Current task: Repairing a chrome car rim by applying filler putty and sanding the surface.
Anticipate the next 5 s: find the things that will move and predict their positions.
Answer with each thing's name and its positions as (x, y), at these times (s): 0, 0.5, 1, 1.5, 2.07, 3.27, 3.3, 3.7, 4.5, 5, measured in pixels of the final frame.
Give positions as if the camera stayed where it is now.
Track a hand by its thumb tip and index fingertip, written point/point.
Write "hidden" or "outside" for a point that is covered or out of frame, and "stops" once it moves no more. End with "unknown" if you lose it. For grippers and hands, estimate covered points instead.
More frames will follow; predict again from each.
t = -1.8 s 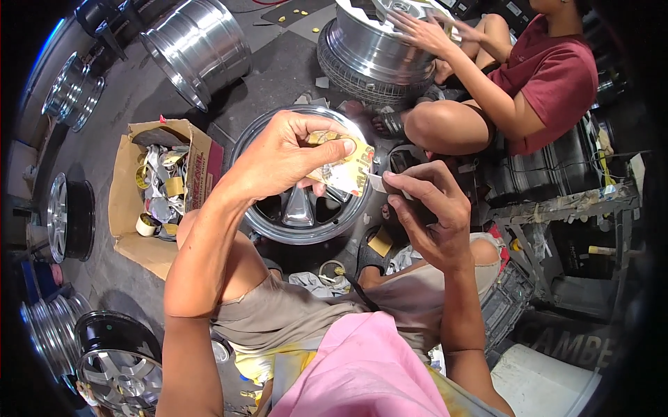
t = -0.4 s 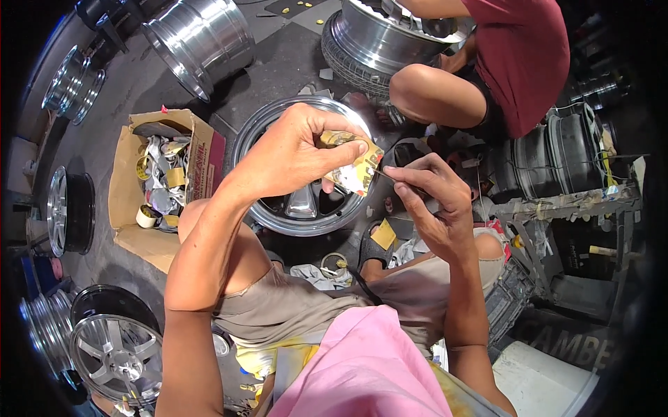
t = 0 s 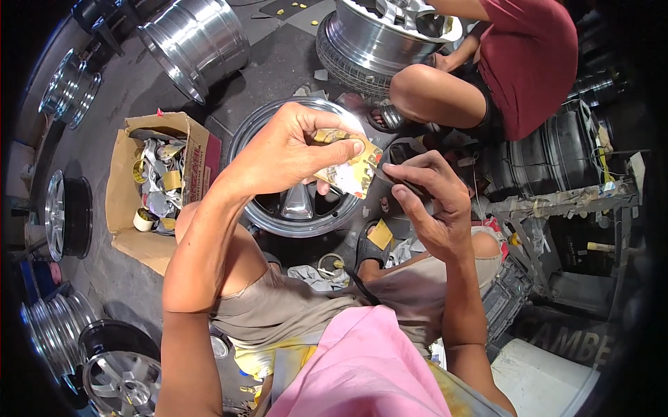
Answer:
yellow cardboard putty palette: (351, 165) (346, 158) (344, 162) (343, 159) (344, 159) (350, 160) (349, 159) (376, 144) stops
small metal putty blade: (384, 175) (388, 174) (384, 169) (379, 177) (378, 178) (381, 181) (381, 181) (406, 170) (405, 174) (399, 173)
left hand: (363, 148)/(367, 150) (356, 141)/(360, 145) (359, 146)/(363, 149) (357, 144)/(361, 145) (358, 144)/(361, 145) (360, 143)/(364, 144) (360, 142)/(364, 143) (390, 126)/(390, 137) stops
right hand: (394, 193)/(389, 168) (400, 193)/(395, 167) (399, 187)/(395, 161) (393, 194)/(388, 172) (393, 192)/(386, 169) (399, 193)/(389, 176) (400, 194)/(390, 177) (415, 188)/(413, 162) (419, 192)/(418, 167) (414, 193)/(410, 166)

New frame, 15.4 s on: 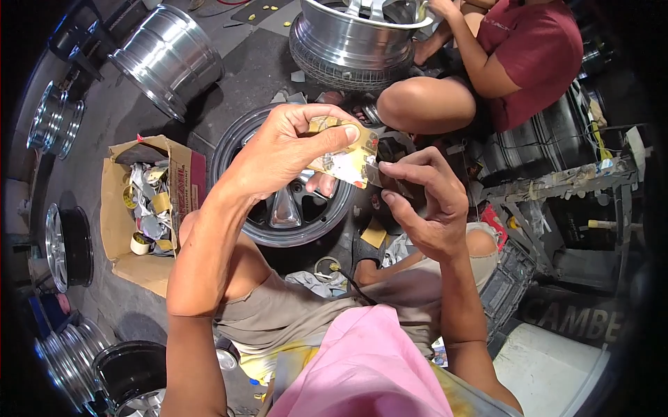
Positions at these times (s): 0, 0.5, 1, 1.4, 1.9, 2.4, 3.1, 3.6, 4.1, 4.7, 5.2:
yellow cardboard putty palette: (345, 153) (347, 152) (239, 192) (199, 216) (185, 233) (209, 199) (199, 171) (220, 179) (255, 187) (266, 190) (269, 191)
small metal putty blade: (377, 175) (386, 173) (345, 242) hidden hidden hidden hidden (316, 240) (325, 213) (311, 212) (310, 215)
left hand: (357, 131)/(362, 137) (359, 132)/(364, 135) (241, 176)/(244, 160) (186, 199)/(186, 183) (178, 219)/(179, 204) (210, 183)/(217, 174) (198, 159)/(204, 153) (221, 162)/(227, 156) (263, 171)/(271, 174) (278, 175)/(283, 175) (281, 177)/(286, 177)
right hand: (391, 194)/(386, 168) (403, 184)/(389, 171) (347, 263)/(350, 260) (320, 282)/(324, 274) (295, 275)/(305, 273) (301, 277)/(304, 274) (305, 283)/(305, 279) (326, 242)/(323, 243) (341, 228)/(331, 212) (328, 226)/(317, 206) (328, 229)/(316, 211)

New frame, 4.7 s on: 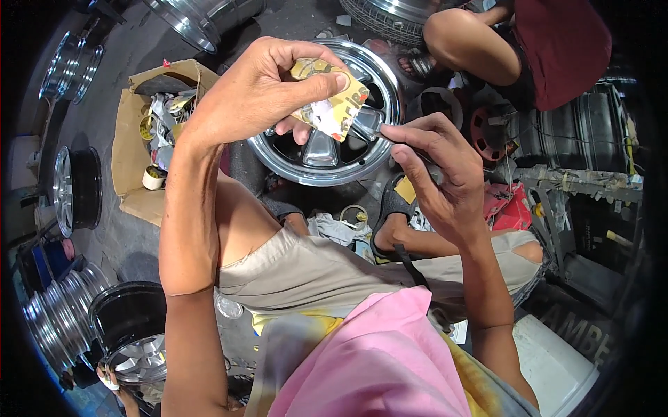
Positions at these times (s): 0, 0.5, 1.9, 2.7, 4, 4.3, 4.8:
yellow cardboard putty palette: (330, 99) (333, 101) (301, 68) (299, 67) stops
small metal putty blade: (380, 133) (375, 138) (352, 141) stops
left hand: (351, 81)/(352, 87) (354, 84)/(355, 89) (312, 33)/(317, 46) (311, 34)/(314, 47) (307, 35)/(314, 48) stops
right hand: (396, 152)/(388, 127) (394, 157)/(385, 133) (357, 149)/(360, 140) stops

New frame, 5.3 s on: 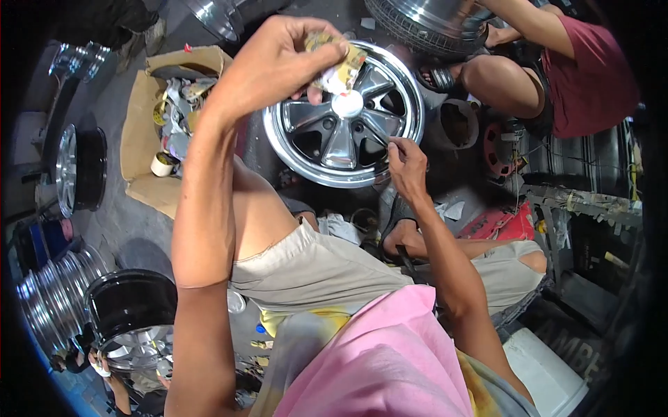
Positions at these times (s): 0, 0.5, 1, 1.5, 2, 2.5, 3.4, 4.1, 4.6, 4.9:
yellow cardboard putty palette: (337, 65) (355, 100) (366, 117) (263, 159) (293, 164) (277, 77) (344, 66) (368, 112) stops
small metal putty blade: (387, 143) (414, 138) (432, 146) (407, 120) hidden hidden (412, 136) (412, 141) (399, 140) (394, 144)
left hand: (350, 48)/(351, 59) (368, 86)/(364, 97) (374, 103)/(371, 111) (266, 149)/(264, 155) (297, 151)/(299, 158) (275, 64)/(277, 73) (350, 47)/(352, 58) (384, 94)/(384, 104) stops
right hand: (392, 145)/(392, 140) (425, 149)/(426, 143) (422, 152)/(428, 148) (410, 127)/(409, 122) (400, 115)/(400, 111) (394, 153)/(386, 156) (420, 149)/(415, 139) (424, 153)/(420, 142) (415, 156)/(411, 143) (414, 159)/(407, 148)

